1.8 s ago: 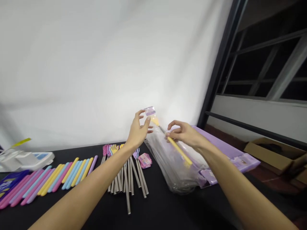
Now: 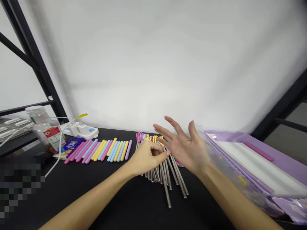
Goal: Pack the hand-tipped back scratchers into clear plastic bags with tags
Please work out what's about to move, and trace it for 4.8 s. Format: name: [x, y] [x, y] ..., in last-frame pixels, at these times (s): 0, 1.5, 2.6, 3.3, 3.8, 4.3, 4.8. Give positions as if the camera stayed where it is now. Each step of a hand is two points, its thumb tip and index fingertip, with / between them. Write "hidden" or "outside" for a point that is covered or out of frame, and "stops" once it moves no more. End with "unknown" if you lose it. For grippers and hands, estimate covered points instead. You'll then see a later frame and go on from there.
yellow-tipped telescopic back scratcher: hidden hidden [165, 154] [172, 145] [194, 129] [191, 132] [182, 139]
yellow handle grip: hidden hidden hidden [139, 135] [154, 144] [157, 143] [159, 146]
left hand: [170, 152]/[159, 164] [156, 151]/[148, 160] [129, 142]/[126, 146] [139, 139]/[136, 142] [152, 148]/[156, 141] [157, 147]/[161, 143] [161, 150]/[165, 143]
right hand: [193, 122]/[165, 116] [172, 151]/[174, 151] [163, 147]/[160, 148] [172, 136]/[171, 135] [193, 128]/[196, 127] [188, 132]/[192, 131] [173, 141]/[173, 140]

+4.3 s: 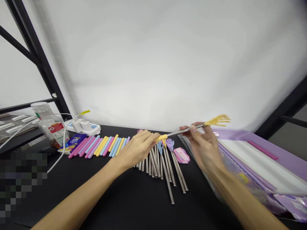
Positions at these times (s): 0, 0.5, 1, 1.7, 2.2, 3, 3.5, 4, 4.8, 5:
yellow-tipped telescopic back scratcher: [192, 128] [183, 135] [173, 138] [183, 131] [181, 131] [170, 128] [172, 134] [177, 130] [172, 135] [168, 135]
yellow handle grip: [158, 139] [160, 142] [154, 139] [131, 137] [112, 135] [98, 122] [109, 129] [113, 130] [155, 138] [145, 136]
left hand: [158, 143]/[161, 139] [162, 146]/[166, 139] [157, 142]/[157, 139] [147, 135]/[150, 134] [153, 135]/[154, 133] [143, 128]/[150, 125] [154, 134]/[159, 132] [150, 133]/[151, 131] [158, 141]/[158, 136] [148, 136]/[160, 130]
right hand: [189, 127]/[193, 127] [174, 137]/[174, 136] [172, 138]/[171, 138] [185, 126]/[183, 129] [188, 125]/[184, 130] [210, 121]/[202, 129] [183, 128]/[177, 131] [195, 125]/[188, 130] [179, 131]/[173, 133] [178, 132]/[175, 127]

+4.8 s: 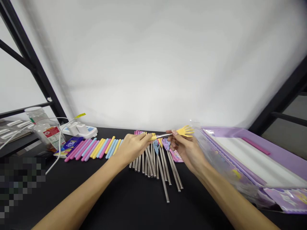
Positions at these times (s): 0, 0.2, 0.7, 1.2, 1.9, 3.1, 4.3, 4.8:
yellow-tipped telescopic back scratcher: [166, 135] [162, 135] [158, 132] [162, 128] [160, 130] [160, 127] [155, 136] [155, 125]
yellow handle grip: [150, 139] [140, 137] [118, 133] [105, 126] [111, 127] [110, 119] [131, 133] [89, 124]
left hand: [153, 141]/[153, 136] [144, 136]/[155, 131] [140, 135]/[140, 135] [120, 129]/[126, 129] [133, 130]/[133, 132] [138, 128]/[144, 121] [149, 139]/[151, 139] [109, 126]/[110, 131]
right hand: [172, 131]/[167, 133] [171, 132]/[169, 127] [169, 133]/[177, 136] [190, 128]/[198, 136] [177, 127]/[184, 134] [182, 131]/[185, 135] [156, 137]/[155, 140] [196, 126]/[207, 135]

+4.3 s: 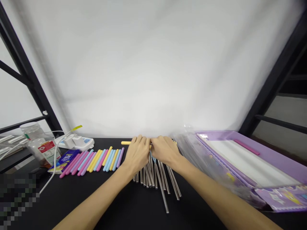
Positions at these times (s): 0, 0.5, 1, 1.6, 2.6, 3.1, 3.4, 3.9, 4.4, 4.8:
yellow-tipped telescopic back scratcher: [152, 144] [151, 133] [155, 141] [154, 146] [158, 142] [163, 144] [163, 140] [153, 135] [132, 128] [143, 128]
yellow handle grip: [129, 142] [86, 137] [116, 147] [130, 144] hidden hidden [152, 152] [147, 160] [135, 151] [139, 155]
clear plastic bag: hidden hidden hidden hidden hidden [206, 159] [202, 148] [171, 155] [160, 156] [170, 175]
left hand: [146, 148]/[149, 148] [107, 137]/[107, 142] [134, 146]/[135, 150] [145, 145]/[149, 145] [147, 146]/[150, 146] [155, 149]/[158, 145] [162, 146]/[162, 153] [154, 139]/[156, 146] [133, 130]/[134, 136] [143, 132]/[146, 140]
right hand: [153, 145]/[153, 148] [190, 131]/[200, 140] [172, 140]/[173, 141] [161, 153]/[156, 143] [180, 135]/[178, 132] [210, 152]/[205, 150] [194, 135]/[192, 136] [164, 149]/[158, 146] [164, 160]/[169, 166] [169, 183]/[166, 175]

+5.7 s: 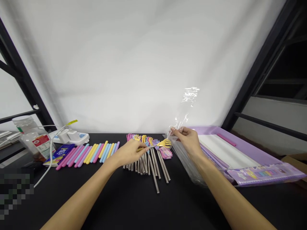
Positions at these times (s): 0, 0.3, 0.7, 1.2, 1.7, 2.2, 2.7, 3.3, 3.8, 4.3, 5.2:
yellow-tipped telescopic back scratcher: [153, 146] [154, 144] [155, 147] [153, 144] [153, 140] [160, 136] [166, 131] [168, 126] [168, 125] [168, 125] [152, 163]
yellow handle grip: hidden hidden hidden hidden hidden [149, 147] [154, 143] [159, 141] [159, 143] [162, 142] [163, 190]
clear plastic bag: [183, 114] [181, 108] [182, 116] [185, 112] [194, 112] [180, 122] [176, 123] [169, 126] [168, 126] [168, 126] [160, 181]
left hand: [151, 149]/[142, 157] [152, 146]/[146, 155] [152, 150]/[145, 159] [152, 147]/[148, 155] [150, 143]/[149, 147] [156, 148]/[154, 140] [157, 147]/[154, 149] [160, 154]/[159, 156] [161, 152]/[156, 163] [160, 152]/[158, 153] [148, 136]/[142, 128]
right hand: [171, 127]/[175, 134] [171, 127]/[176, 135] [171, 128]/[176, 134] [169, 129]/[173, 135] [169, 129]/[169, 131] [162, 133]/[160, 136] [160, 136]/[158, 139] [159, 139]/[158, 142] [162, 133]/[159, 135] [163, 133]/[161, 135] [154, 175]/[150, 167]

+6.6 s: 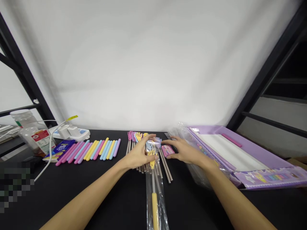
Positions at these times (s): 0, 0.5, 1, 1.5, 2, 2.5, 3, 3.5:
pink paper tag: [167, 151] [167, 151] [167, 151] [167, 151] [167, 148] [175, 135] [159, 141] [160, 137]
left hand: [159, 157]/[157, 136] [158, 157]/[157, 136] [158, 157]/[157, 136] [158, 157]/[157, 136] [158, 157]/[157, 136] [158, 157]/[157, 135] [160, 159]/[159, 132] [162, 161]/[159, 129]
right hand: [167, 157]/[162, 142] [166, 158]/[162, 142] [166, 156]/[162, 142] [165, 157]/[162, 142] [165, 154]/[162, 141] [167, 139]/[168, 129] [158, 143]/[161, 142] [164, 136]/[161, 137]

